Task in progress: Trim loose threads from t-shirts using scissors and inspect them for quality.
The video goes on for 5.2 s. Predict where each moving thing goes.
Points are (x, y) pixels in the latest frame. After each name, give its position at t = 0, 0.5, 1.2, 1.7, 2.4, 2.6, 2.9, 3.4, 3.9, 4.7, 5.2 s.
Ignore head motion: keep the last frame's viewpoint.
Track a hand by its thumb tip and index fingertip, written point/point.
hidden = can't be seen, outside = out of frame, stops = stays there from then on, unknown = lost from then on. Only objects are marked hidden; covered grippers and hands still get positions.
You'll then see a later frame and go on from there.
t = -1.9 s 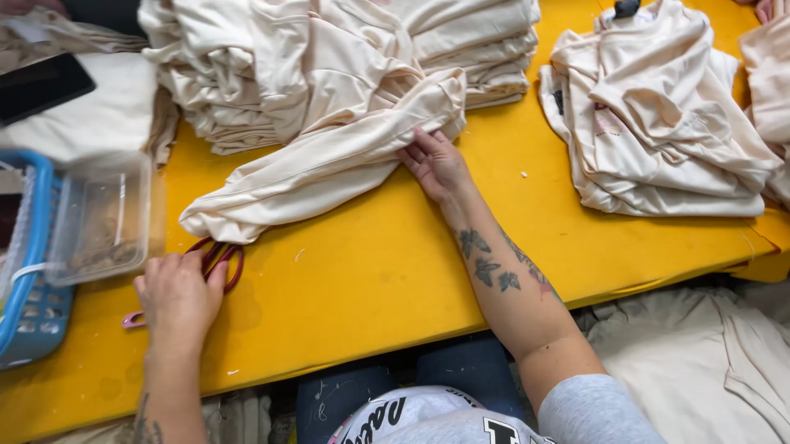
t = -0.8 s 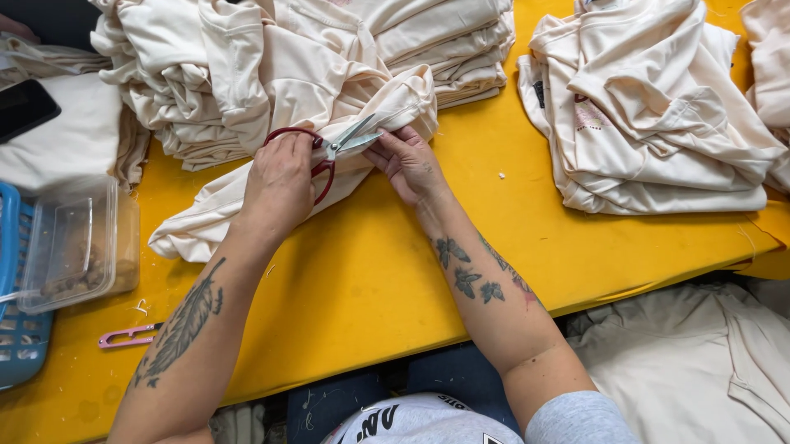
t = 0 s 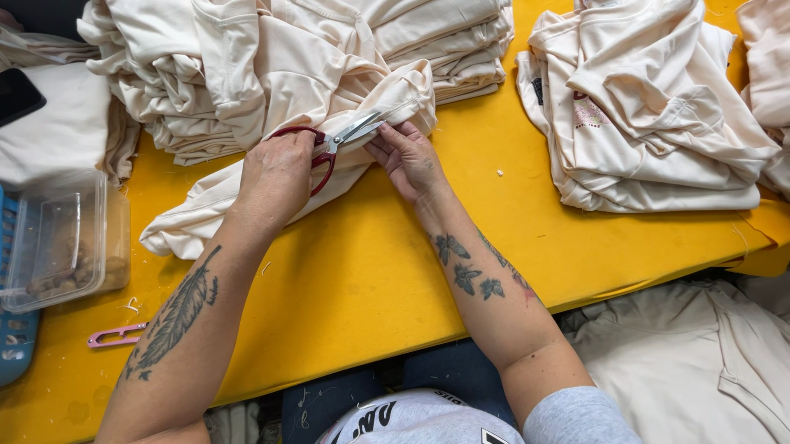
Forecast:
red-handled scissors: (331, 144) (327, 145) (337, 138) (327, 132) (169, 312) (178, 297) (142, 322) (142, 322) (142, 322) (190, 292) (209, 249)
cream FUBU t-shirt: (318, 113) (317, 111) (319, 105) (320, 105) (360, 169) (356, 171) (352, 164) (356, 164) (364, 159) (359, 168) (354, 160)
left hand: (301, 162)/(309, 145) (304, 163)/(304, 155) (314, 154)/(316, 139) (310, 166)/(308, 142) (177, 324)/(169, 309) (197, 305)/(184, 285) (256, 216)/(260, 201) (232, 186)/(225, 172) (228, 188)/(223, 173) (199, 300)/(181, 280) (230, 260)/(204, 237)
right hand: (380, 123)/(380, 115) (380, 121)/(380, 114) (382, 117)/(387, 108) (384, 115)/(388, 108) (507, 92)/(515, 76) (281, 179)/(304, 121) (289, 137)/(298, 132) (318, 148)/(323, 151) (346, 138)/(349, 109) (323, 155)/(343, 112) (301, 166)/(322, 114)

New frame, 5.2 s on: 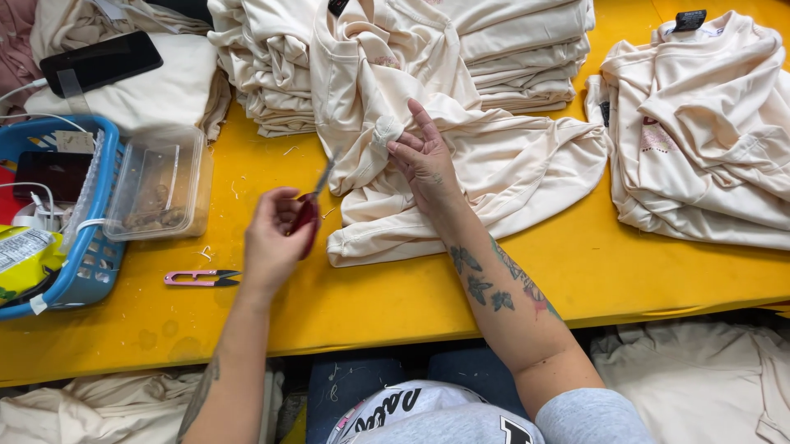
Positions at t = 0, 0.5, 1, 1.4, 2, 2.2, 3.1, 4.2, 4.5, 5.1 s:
red-handled scissors: (311, 201) (346, 163) (322, 155) (251, 172) (226, 188) (226, 188) (226, 188) (226, 188) (257, 187) (340, 188)
cream FUBU t-shirt: (432, 148) (433, 144) (440, 146) (422, 166) (407, 182) (394, 206) (403, 209) stops
left hand: (313, 219)/(295, 195) (331, 191)/(333, 142) (314, 191)/(304, 143) (254, 177)/(240, 163) (290, 164)/(277, 143) (331, 179)/(320, 158) (327, 186)/(319, 162) (275, 180)/(271, 166) (251, 213)/(239, 207) (321, 215)/(322, 179)
right hand: (389, 145)/(413, 102) (388, 145)/(418, 98) (401, 143)/(422, 102) (391, 256)/(358, 228) (377, 102)/(380, 87) (305, 164)/(308, 150) (360, 162)/(356, 167) (401, 162)/(413, 146) (404, 157)/(401, 150) (414, 152)/(408, 153)

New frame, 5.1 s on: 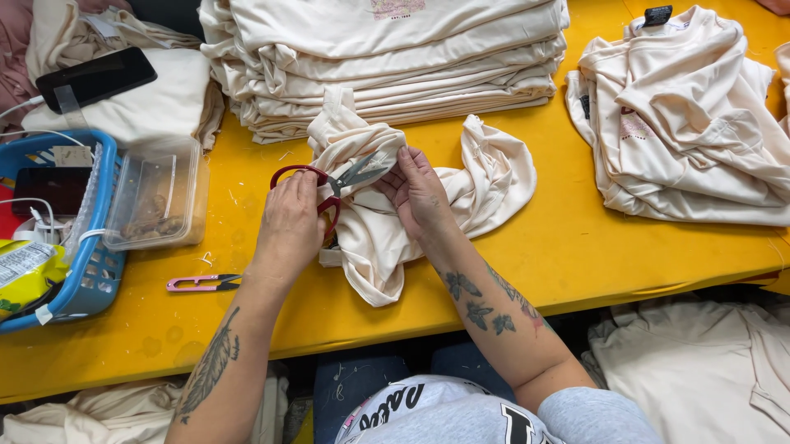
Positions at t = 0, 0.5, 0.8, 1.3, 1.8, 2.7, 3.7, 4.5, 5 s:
red-handled scissors: (333, 185) (337, 189) (322, 184) (331, 184) (336, 193) (283, 176) (252, 203) stops
cream FUBU t-shirt: (395, 203) (397, 205) (395, 204) (394, 206) (393, 206) (393, 206) (385, 209) (473, 351) (442, 357)
left hand: (316, 214)/(315, 179) (319, 209)/(320, 183) (306, 211)/(307, 181) (308, 207)/(311, 183) (314, 219)/(321, 189) (279, 206)/(268, 190) (336, 220)/(329, 182) (245, 396)/(289, 339) (157, 314)/(96, 299)
right hand: (403, 148)/(398, 150) (403, 151)/(398, 154) (406, 149)/(400, 151) (403, 150)/(397, 150) (408, 151)/(401, 152) (407, 149)/(399, 150) (351, 248)/(358, 193) outside/(720, 274) unknown

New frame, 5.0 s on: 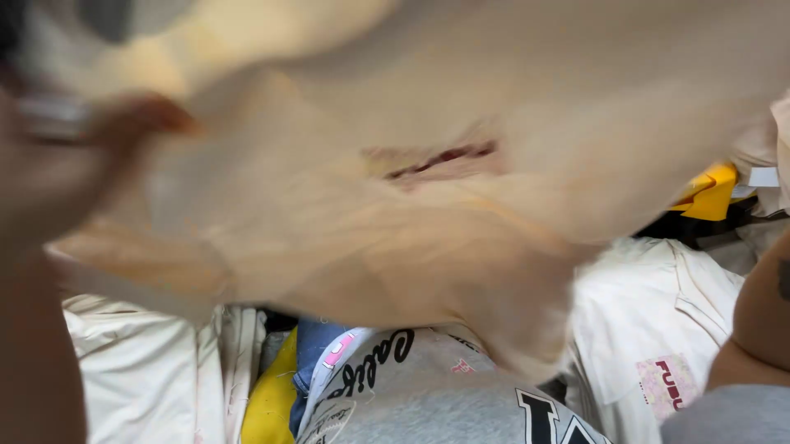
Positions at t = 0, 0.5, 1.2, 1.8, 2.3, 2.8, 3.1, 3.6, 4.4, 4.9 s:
cream FUBU t-shirt: (407, 185) (378, 193) (388, 210) (386, 206) (389, 207) (390, 212) (388, 210) (396, 212) stops
pink thread snips: (187, 183) (187, 183) (187, 183) (187, 183) (187, 183) (209, 185) (203, 130) (383, 136) (390, 123) (410, 128)
left hand: (183, 93)/(135, 72) (233, 1)/outside (335, 119)/(321, 115) (327, 107)/(315, 109) (285, 148)/(283, 146) (201, 195)/(209, 176) (206, 140)/(208, 142) (406, 148)/(406, 145) (405, 123)/(400, 127) (412, 144)/(410, 131)

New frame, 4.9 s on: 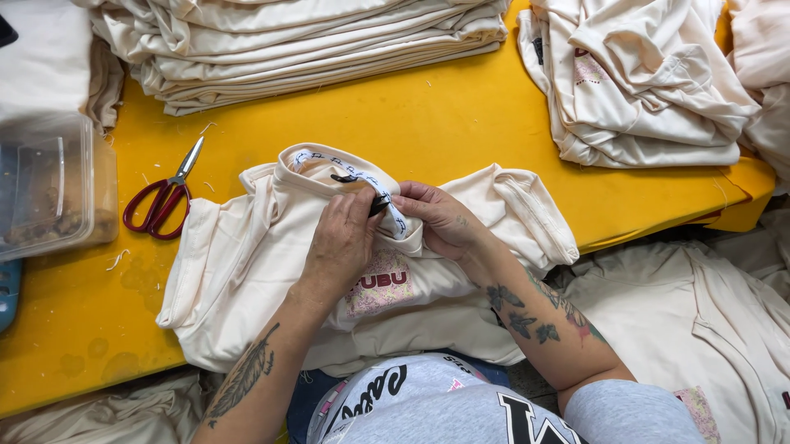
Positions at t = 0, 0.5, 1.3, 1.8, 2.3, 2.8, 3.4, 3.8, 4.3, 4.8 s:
cream FUBU t-shirt: (380, 271) (379, 270) (370, 269) (365, 273) (371, 271) (367, 272) (364, 271) (364, 271) (390, 284) (362, 212)
pink thread snips: (375, 206) (378, 206) (148, 243) (139, 261) (202, 212) (292, 171) (248, 161) (104, 272) (104, 284) (104, 298)
left hand: (381, 212)/(378, 190) (380, 211)/(378, 193) (157, 251)/(128, 229) (144, 278)/(109, 255) (205, 221)/(196, 182) (277, 179)/(285, 163) (242, 175)/(247, 151) (123, 278)/(77, 248) (54, 311)/(81, 263) (62, 169)/(70, 159)
right hand: (393, 200)/(386, 195) (393, 201)/(386, 197) (396, 201)/(390, 200) (304, 180)/(313, 167) (307, 166)/(306, 166) (312, 163)/(309, 164) (328, 126)/(324, 125) (501, 175)/(512, 151) (777, 172)/(744, 131) outside

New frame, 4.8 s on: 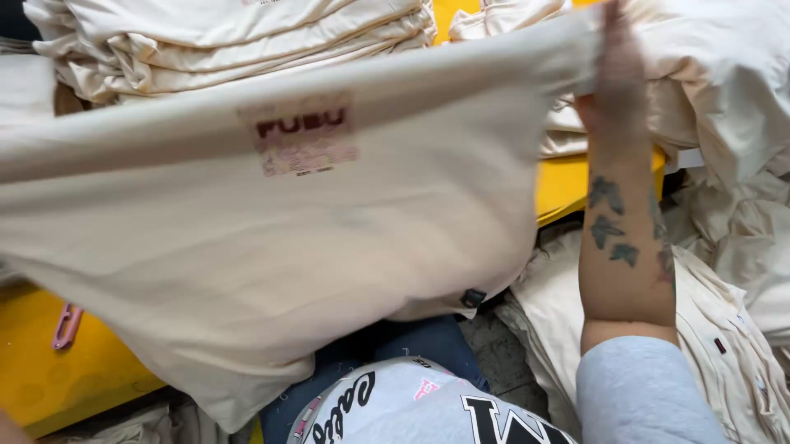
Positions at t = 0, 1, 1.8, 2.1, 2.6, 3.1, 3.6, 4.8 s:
cream FUBU t-shirt: (315, 210) (290, 153) (312, 177) (312, 180) (303, 178) (303, 182) (297, 189) (316, 148)
left hand: (22, 196)/(29, 189) (75, 195)/(77, 177) (136, 314)/(127, 309) (258, 295)/(255, 272) (203, 291)/(201, 281) (209, 301)/(219, 268) (141, 309)/(136, 298) (54, 280)/(50, 267)
right hand: outside/(577, 5) (451, 96)/(459, 98) (493, 196)/(495, 184) (488, 186)/(492, 183) (465, 195)/(475, 166) (335, 299)/(333, 234) (476, 214)/(507, 172) (505, 132)/(505, 126)

